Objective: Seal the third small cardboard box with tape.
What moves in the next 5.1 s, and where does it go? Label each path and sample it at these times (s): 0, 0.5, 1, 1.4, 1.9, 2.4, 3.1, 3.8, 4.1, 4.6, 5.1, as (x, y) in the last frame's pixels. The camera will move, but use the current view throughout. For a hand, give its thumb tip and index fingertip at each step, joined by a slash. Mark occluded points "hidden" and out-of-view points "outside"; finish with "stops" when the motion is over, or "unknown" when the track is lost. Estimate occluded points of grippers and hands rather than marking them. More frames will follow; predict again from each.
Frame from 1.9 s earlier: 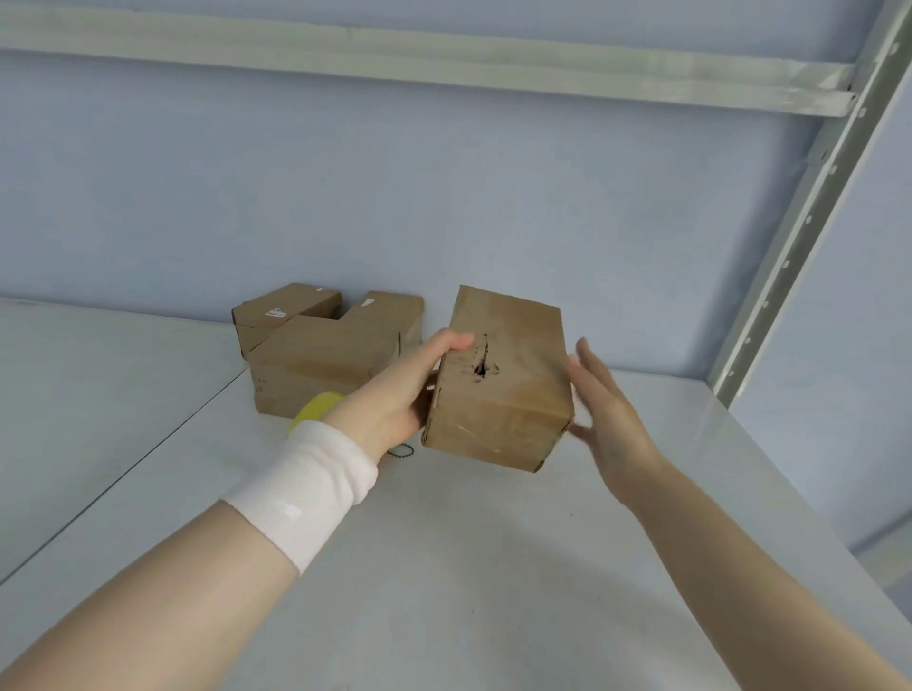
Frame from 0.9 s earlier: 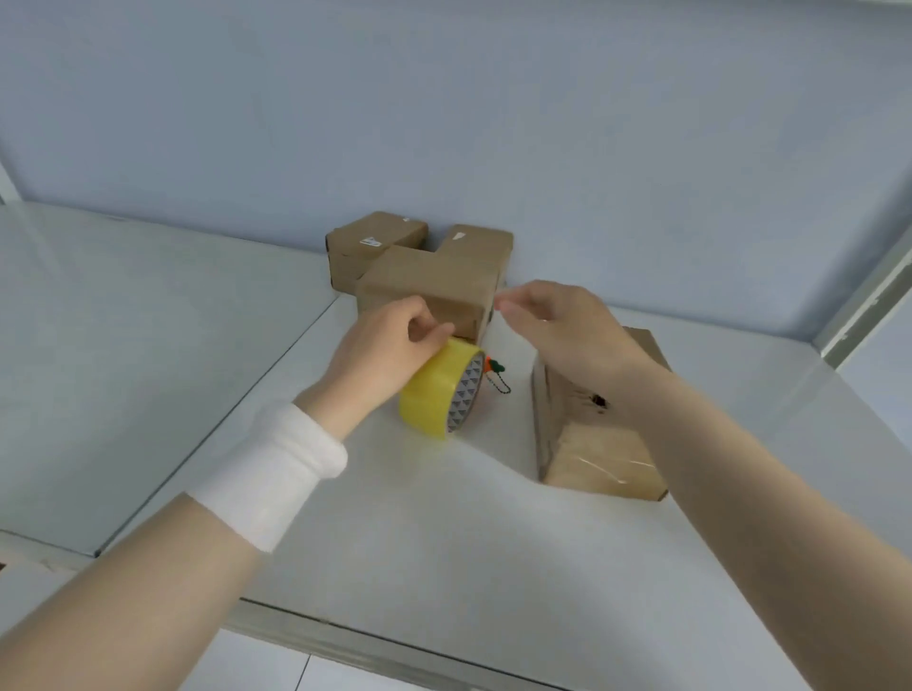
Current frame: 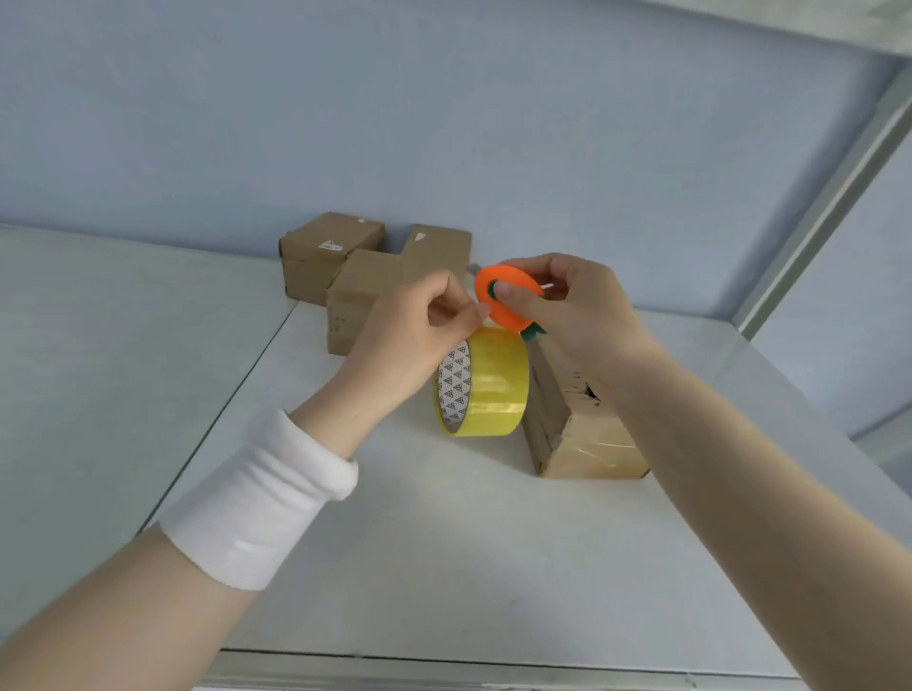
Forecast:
yellow tape roll: (482, 382) (697, 321) (692, 319) (744, 330) (629, 301) (581, 294) (586, 292) (594, 290) (609, 290) (617, 305) (662, 495)
orange carrot-shaped cutter: (509, 298) (658, 243) (665, 420) (674, 426) stops
left hand: (489, 305)/(470, 320) (637, 240)/(606, 252) (568, 239)/(572, 254) (593, 257)/(600, 272) (555, 280)/(552, 278) (540, 307)/(540, 296) (527, 313)/(537, 320) (534, 316)/(543, 328) (541, 318)/(544, 329) (533, 323)/(538, 330) (565, 316)/(553, 329)
right hand: (493, 283)/(496, 268) (641, 225)/(651, 237) (638, 401)/(635, 401) (678, 314)/(636, 329) (605, 276)/(582, 289) (598, 278)/(587, 295) (594, 291)/(581, 303) (589, 291)/(569, 306) (595, 290)/(584, 302) (591, 302)/(584, 314) (635, 442)/(625, 482)

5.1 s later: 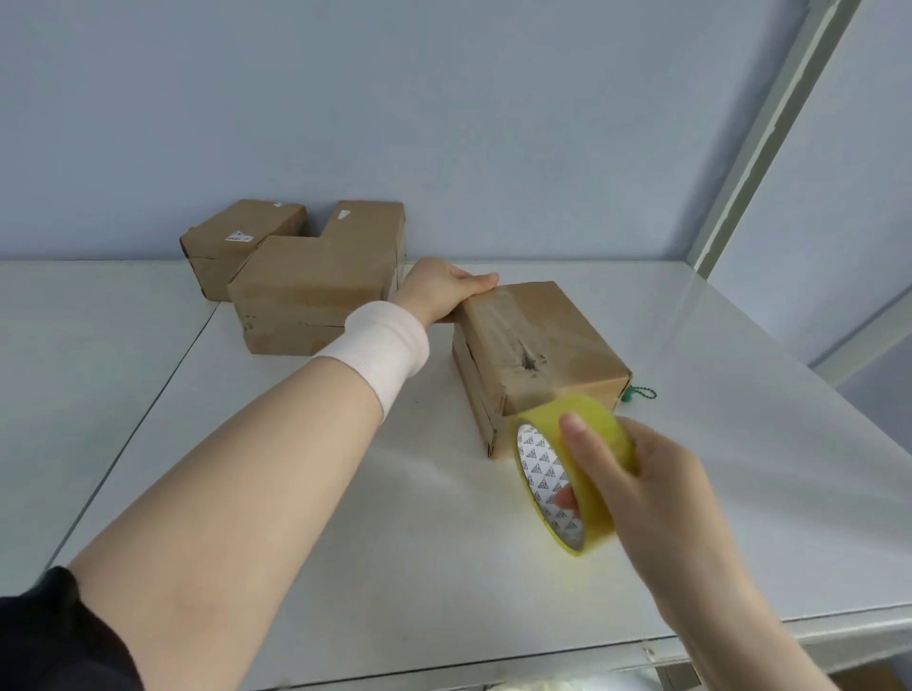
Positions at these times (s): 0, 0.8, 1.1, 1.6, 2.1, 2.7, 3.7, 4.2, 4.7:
small cardboard box with a hole: (537, 363) (538, 354) (536, 352) (533, 347) (530, 343) (534, 313) (517, 317) (515, 299) (521, 358)
yellow tape roll: (574, 474) (566, 455) (561, 445) (561, 443) (568, 441) (544, 198) (542, 220) (565, 314) (512, 248)
left hand: (501, 279)/(492, 295) (548, 305)/(535, 264) (574, 322)/(569, 283) (589, 348)/(594, 292) (538, 367)/(556, 315) (499, 231)/(505, 222) (509, 289)/(481, 225) (504, 263)/(473, 213) (455, 263)/(472, 274)
right hand: (561, 411)/(559, 455) (546, 406)/(542, 435) (542, 397)/(536, 421) (545, 393)/(538, 421) (565, 435)/(547, 432) (550, 128)/(525, 173) (545, 227)/(533, 231) (572, 302)/(559, 308) (526, 210)/(507, 241)

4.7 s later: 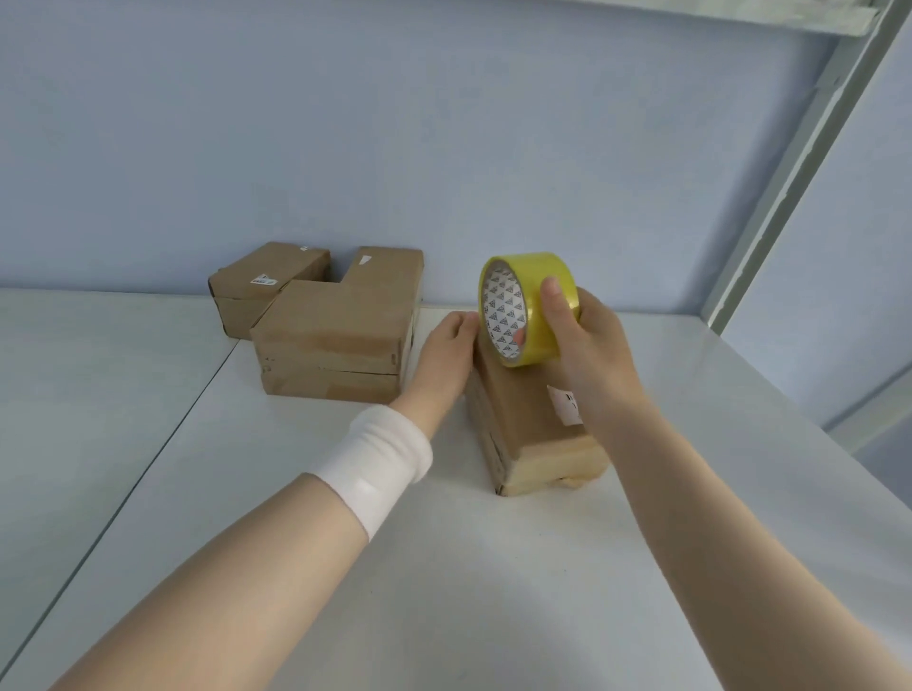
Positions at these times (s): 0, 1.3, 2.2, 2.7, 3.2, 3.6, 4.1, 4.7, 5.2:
small cardboard box with a hole: (533, 413) (554, 410) (553, 388) (526, 372) (521, 370) (550, 383) (519, 362) (522, 388) (528, 389)
yellow tape roll: (529, 309) (579, 524) (594, 311) (517, 239) (565, 292) (580, 241) (498, 230) (493, 271) (540, 336)
left hand: (472, 316)/(488, 327) (469, 328)/(494, 336) (522, 309)/(538, 329) (541, 353)/(462, 264) (537, 339)/(454, 263) (517, 295)/(511, 282) (472, 268)/(483, 286) (459, 306)/(485, 320) (462, 308)/(483, 326)
right hand: (544, 275)/(524, 302) (559, 477)/(560, 499) (604, 265)/(575, 297) (506, 234)/(503, 253) (596, 267)/(559, 289) (607, 221)/(575, 243) (497, 225)/(498, 235) (488, 254)/(480, 271) (552, 294)/(534, 329)

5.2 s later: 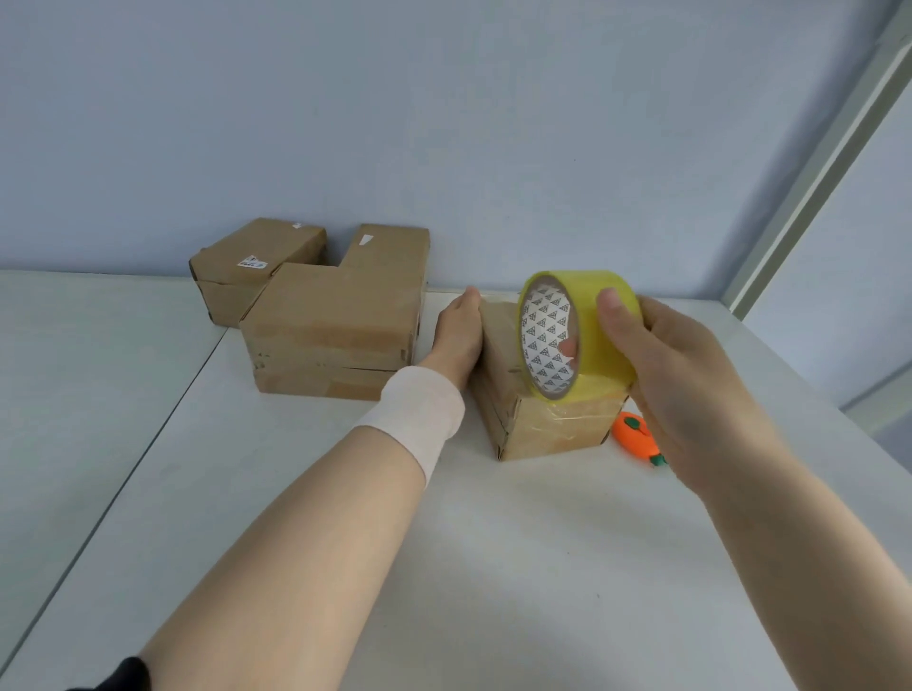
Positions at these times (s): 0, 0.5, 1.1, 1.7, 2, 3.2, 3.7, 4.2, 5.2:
small cardboard box with a hole: (546, 385) (549, 372) (554, 377) (543, 350) (545, 345) (543, 415) (549, 409) (563, 396) (547, 354)
yellow tape roll: (577, 336) (599, 482) (609, 460) (566, 216) (597, 254) (545, 301) (586, 346) (617, 552) (586, 242)
left hand: (473, 295)/(497, 315) (474, 291)/(497, 310) (548, 378)/(552, 341) (505, 251)/(519, 258) (497, 256)/(516, 256) (474, 308)/(495, 330) (479, 309)/(493, 322) (482, 306)/(496, 323) (490, 224)/(511, 250)
right hand: (596, 288)/(567, 327) (591, 430)/(581, 464) (602, 418)/(583, 423) (559, 200)/(540, 231) (605, 216)/(573, 248) (552, 269)/(527, 303) (591, 340)/(562, 356) (627, 494)/(597, 521) (610, 182)/(571, 229)

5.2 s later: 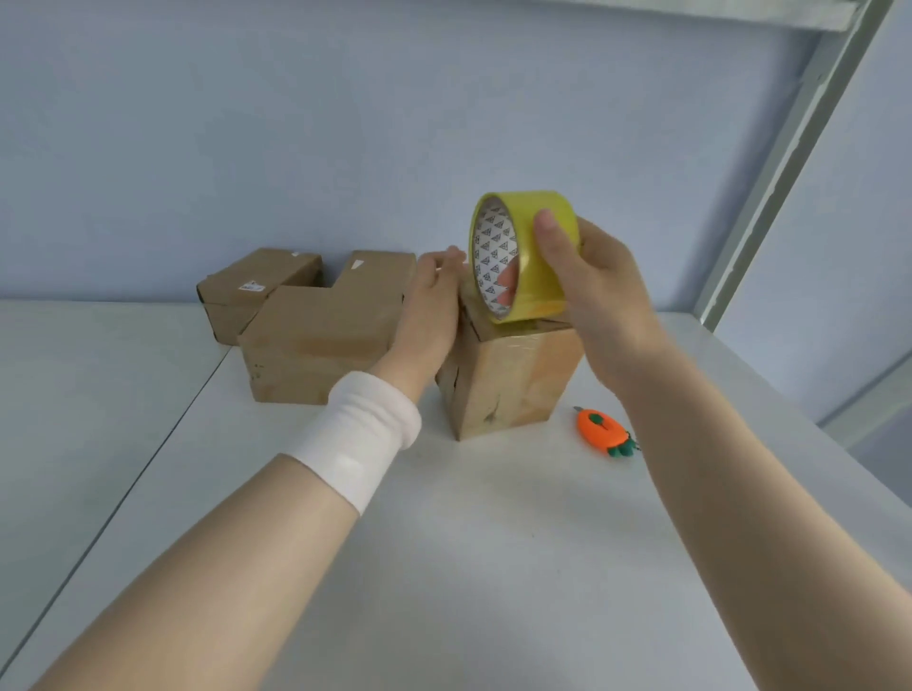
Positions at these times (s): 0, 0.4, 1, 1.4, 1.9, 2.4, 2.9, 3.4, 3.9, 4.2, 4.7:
small cardboard box with a hole: (509, 356) (503, 359) (509, 347) (507, 343) (512, 401) (512, 400) (522, 373) (511, 350) (512, 351) (512, 351) (528, 355)
yellow tape roll: (524, 256) (520, 254) (535, 409) (519, 398) (497, 312) (527, 347) (531, 463) (508, 446) (513, 440) (504, 438) (503, 436)
orange carrot-shaped cutter: (603, 432) (603, 432) (603, 432) (603, 432) (603, 432) (603, 432) (603, 432) (603, 432) (603, 432) (603, 432) (588, 340)
left hand: (456, 246)/(479, 268) (449, 277)/(469, 270) (448, 276)/(472, 273) (495, 315)/(464, 262) (455, 323)/(469, 332) (460, 323)/(474, 339) (498, 308)/(473, 280) (519, 348)/(511, 315) (491, 369)/(477, 403) (488, 378)/(488, 390) (492, 379)/(491, 383)
right hand: (539, 207)/(512, 246) (526, 215)/(511, 244) (519, 386)/(526, 405) (503, 369)/(503, 382) (495, 294)/(478, 330) (536, 342)/(514, 365) (521, 437)/(514, 453) (499, 394)/(495, 435) (508, 376)/(489, 416) (600, 407)/(618, 403) (577, 337)/(577, 326)

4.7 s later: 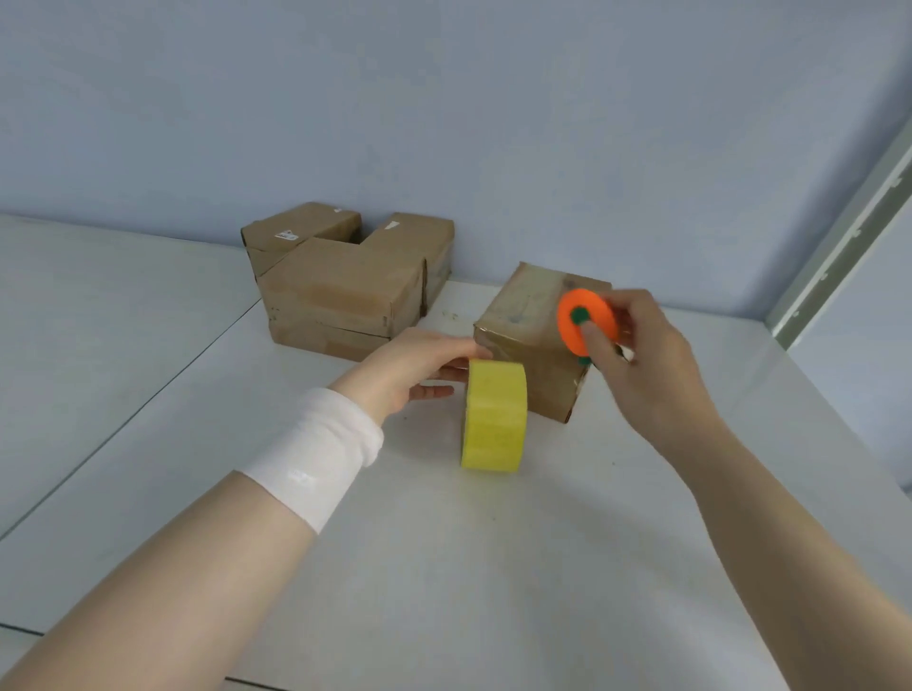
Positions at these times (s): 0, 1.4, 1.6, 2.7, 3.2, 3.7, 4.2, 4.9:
yellow tape roll: (494, 415) (483, 429) (486, 428) (458, 437) (343, 415) (316, 417) (331, 417) (353, 409)
orange carrot-shaped cutter: (586, 323) (513, 345) (512, 346) (520, 321) (379, 313) (331, 326) (326, 323) (381, 336)
left hand: (491, 354)/(492, 359) (500, 356)/(494, 367) (498, 355)/(493, 366) (481, 355)/(475, 364) (363, 333)/(358, 343) (334, 334)/(329, 344) (350, 385)/(331, 337) (366, 345)/(387, 330)
right hand: (583, 320)/(581, 308) (511, 353)/(506, 339) (510, 357)/(510, 345) (508, 314)/(520, 315) (392, 296)/(385, 302) (335, 298)/(339, 308) (330, 310)/(330, 292) (384, 325)/(381, 323)

